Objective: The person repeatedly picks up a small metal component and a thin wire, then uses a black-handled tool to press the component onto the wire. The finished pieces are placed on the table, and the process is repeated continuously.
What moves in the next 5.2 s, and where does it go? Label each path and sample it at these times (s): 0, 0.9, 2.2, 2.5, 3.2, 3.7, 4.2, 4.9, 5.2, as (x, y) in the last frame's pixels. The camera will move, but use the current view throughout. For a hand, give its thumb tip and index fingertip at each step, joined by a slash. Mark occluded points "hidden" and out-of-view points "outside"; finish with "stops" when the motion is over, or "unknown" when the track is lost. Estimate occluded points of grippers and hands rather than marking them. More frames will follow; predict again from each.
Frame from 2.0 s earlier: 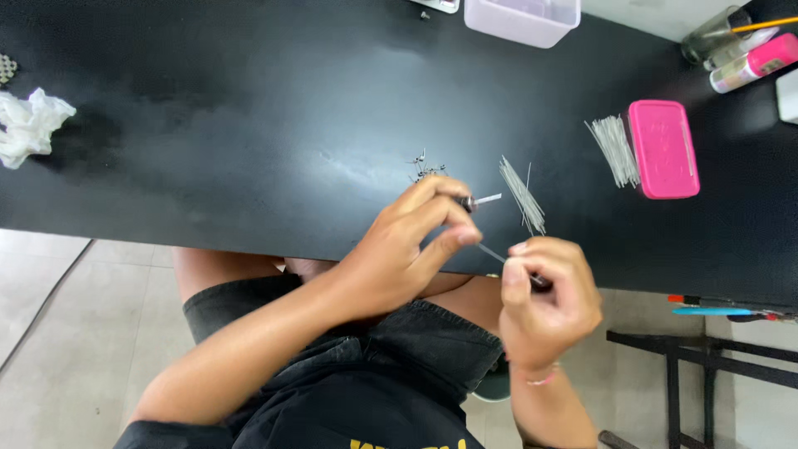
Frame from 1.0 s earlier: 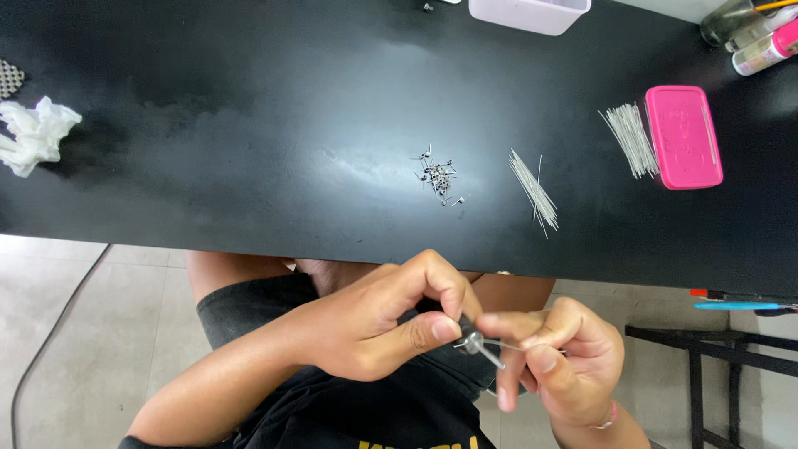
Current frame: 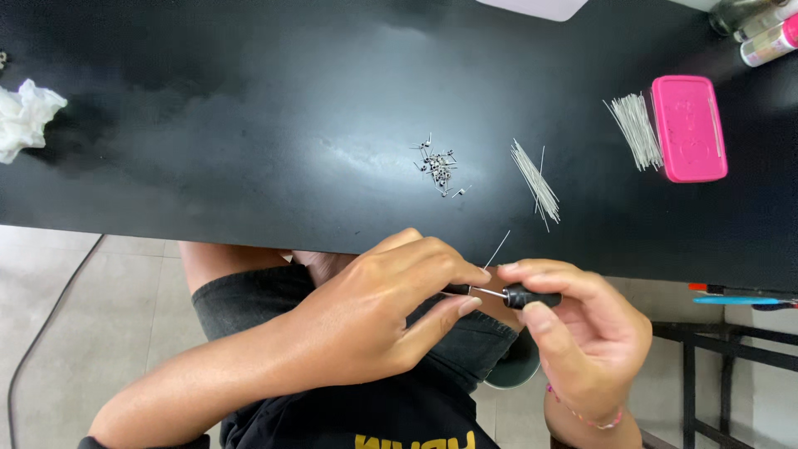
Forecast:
black-handled coiling tool with metal rod: (458, 289) (435, 277) (427, 271) (426, 270) (429, 272) (434, 276) (422, 268) (435, 278) (413, 262)
black coiling tool cap: (531, 297) (496, 305) (503, 314) (499, 316) (501, 326) (494, 314) (501, 320) (492, 311) (494, 299)
thin silver wire: (496, 252) (470, 348) hidden hidden hidden hidden hidden hidden hidden
left hand: (471, 303)/(487, 280) (473, 290)/(468, 282) (453, 270)/(450, 296) (477, 286)/(454, 301) (475, 282)/(463, 294) (462, 273)/(466, 284) (455, 272)/(444, 305) (459, 274)/(466, 280) (454, 272)/(437, 295)
right hand: (525, 308)/(534, 280) (483, 260)/(513, 325) (506, 318)/(493, 263) (511, 320)/(480, 248) (527, 293)/(507, 255) (529, 347)/(488, 258) (526, 287)/(528, 229) (527, 341)/(498, 257) (491, 310)/(522, 270)

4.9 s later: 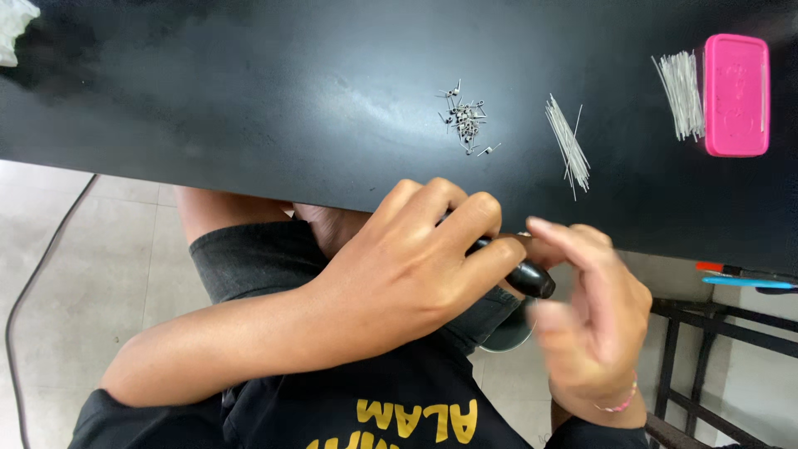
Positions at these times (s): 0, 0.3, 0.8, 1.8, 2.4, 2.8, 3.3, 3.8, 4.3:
black-handled coiling tool with metal rod: (469, 239) (447, 219) (457, 227) hidden hidden (489, 200) (515, 295) (525, 289) (506, 246)
black coiling tool cap: (532, 279) (526, 265) (540, 281) hidden hidden hidden hidden hidden (582, 254)
thin silver wire: hidden hidden hidden hidden hidden (551, 218) (543, 305) (525, 297) (560, 204)
left hand: (498, 236)/(505, 243) (495, 233)/(472, 258) (486, 228)/(483, 253) (448, 207)/(439, 183) (493, 167)/(489, 114) (485, 200)/(475, 179) (503, 267)/(504, 267) (523, 297)/(568, 301) (516, 263)/(546, 232)
right hand: (577, 314)/(535, 220) (522, 277)/(560, 235) (517, 278)/(525, 227) (582, 166)/(573, 144) (571, 170)/(558, 187) (587, 243)/(583, 231) (570, 314)/(581, 310) (562, 308)/(561, 303) (585, 268)/(597, 237)

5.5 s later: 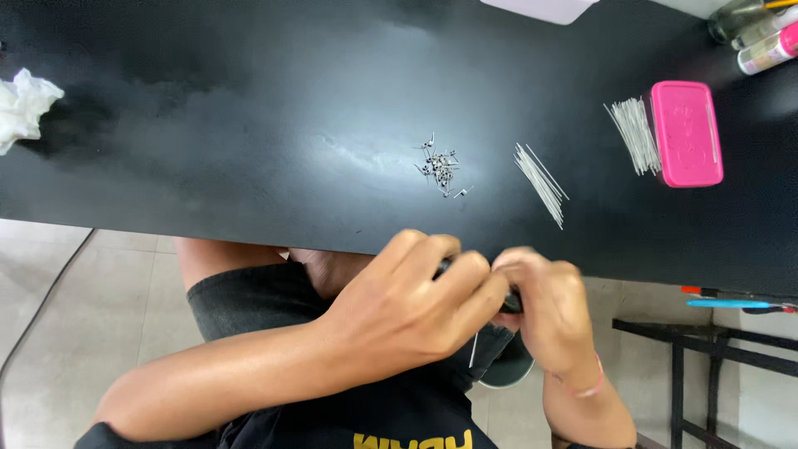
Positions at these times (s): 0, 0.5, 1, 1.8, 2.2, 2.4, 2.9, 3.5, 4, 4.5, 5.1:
black-handled coiling tool with metal rod: (446, 268) (454, 267) (459, 284) (450, 281) (445, 280) (441, 278) (435, 274) (428, 268) (441, 269) (436, 275) (432, 283)
black coiling tool cap: (510, 301) (502, 299) (506, 314) (493, 298) (498, 325) (507, 312) (489, 303) (506, 314) (488, 297) (498, 318) (520, 314)
thin silver wire: (474, 347) (509, 266) hidden hidden hidden hidden hidden hidden hidden hidden hidden
left hand: (497, 275)/(475, 283) (473, 274)/(469, 279) (481, 268)/(488, 270) (463, 271)/(470, 270) (490, 284)/(463, 295) (456, 265)/(452, 290) (452, 271)/(453, 281) (448, 264)/(447, 289) (448, 266)/(452, 280) (457, 267)/(461, 285) (482, 326)/(485, 310)
right hand: (511, 249)/(531, 303) (492, 316)/(508, 291) (535, 275)/(506, 249) (477, 307)/(497, 301) (527, 294)/(500, 260) (489, 302)/(488, 260) (475, 315)/(498, 315) (491, 310)/(489, 270) (476, 304)/(498, 286) (519, 279)/(498, 241) (544, 277)/(469, 238)

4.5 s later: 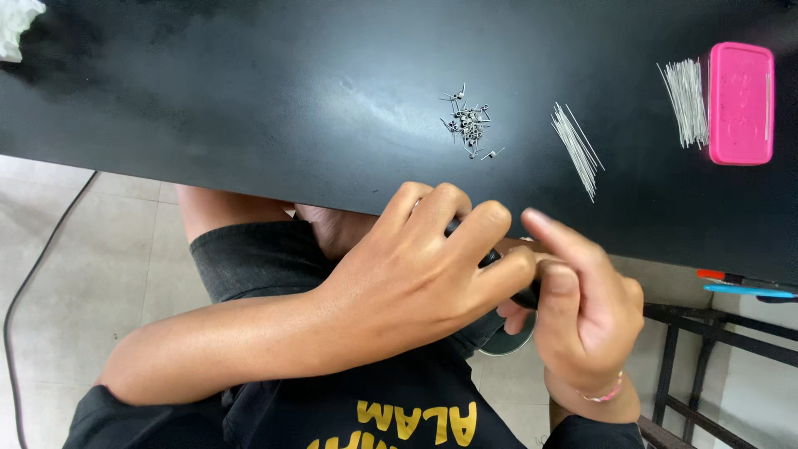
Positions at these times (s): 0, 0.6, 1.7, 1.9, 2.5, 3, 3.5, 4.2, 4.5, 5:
black-handled coiling tool with metal rod: (470, 243) (472, 252) (518, 179) (525, 169) (521, 311) (528, 305) (511, 255) (497, 253) (487, 242) (494, 247)
black coiling tool cap: (529, 293) (557, 291) (567, 239) hidden hidden hidden (585, 268) (551, 266) (537, 279) (543, 283)
thin silver wire: hidden hidden hidden (541, 231) (548, 318) (527, 314) (564, 214) (526, 296) (513, 323) hidden
left hand: (495, 235)/(498, 256) (530, 304)/(531, 286) (518, 188)/(527, 132) (521, 207)/(511, 214) (507, 291)/(510, 282) (527, 318)/(567, 317) (519, 269)/(550, 246) (516, 260)/(526, 246) (537, 260)/(516, 252) (518, 247)/(519, 247)
right hand: (558, 253)/(536, 209) (593, 252)/(503, 204) (553, 197)/(543, 219) (569, 242)/(560, 251) (589, 329)/(582, 320) (572, 322)/(570, 317) (607, 278)/(592, 255) (550, 271)/(557, 245) (541, 224)/(553, 294) (530, 292)/(547, 266)

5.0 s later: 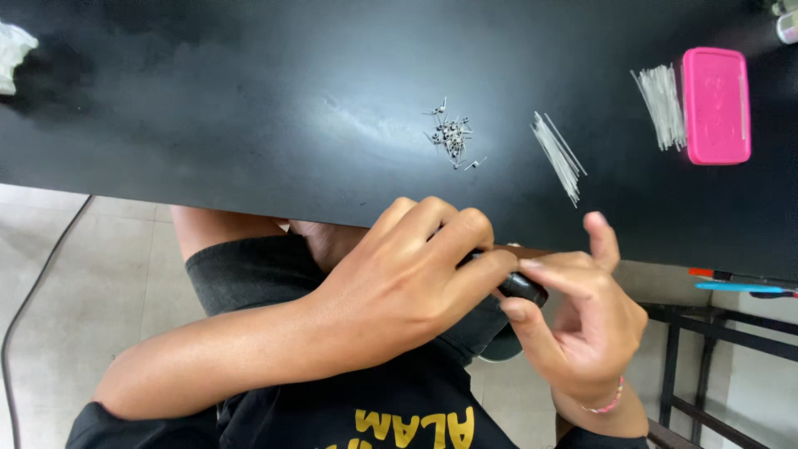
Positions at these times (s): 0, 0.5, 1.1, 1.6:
black-handled coiling tool with metal rod: (470, 257) (447, 238) (455, 255) hidden
left hand: (492, 257)/(495, 256) (489, 252)/(464, 279) (483, 255)/(489, 258) (479, 253)/(462, 283)
right hand: (510, 299)/(526, 272) (554, 254)/(530, 209) (541, 337)/(501, 233) (536, 277)/(527, 223)

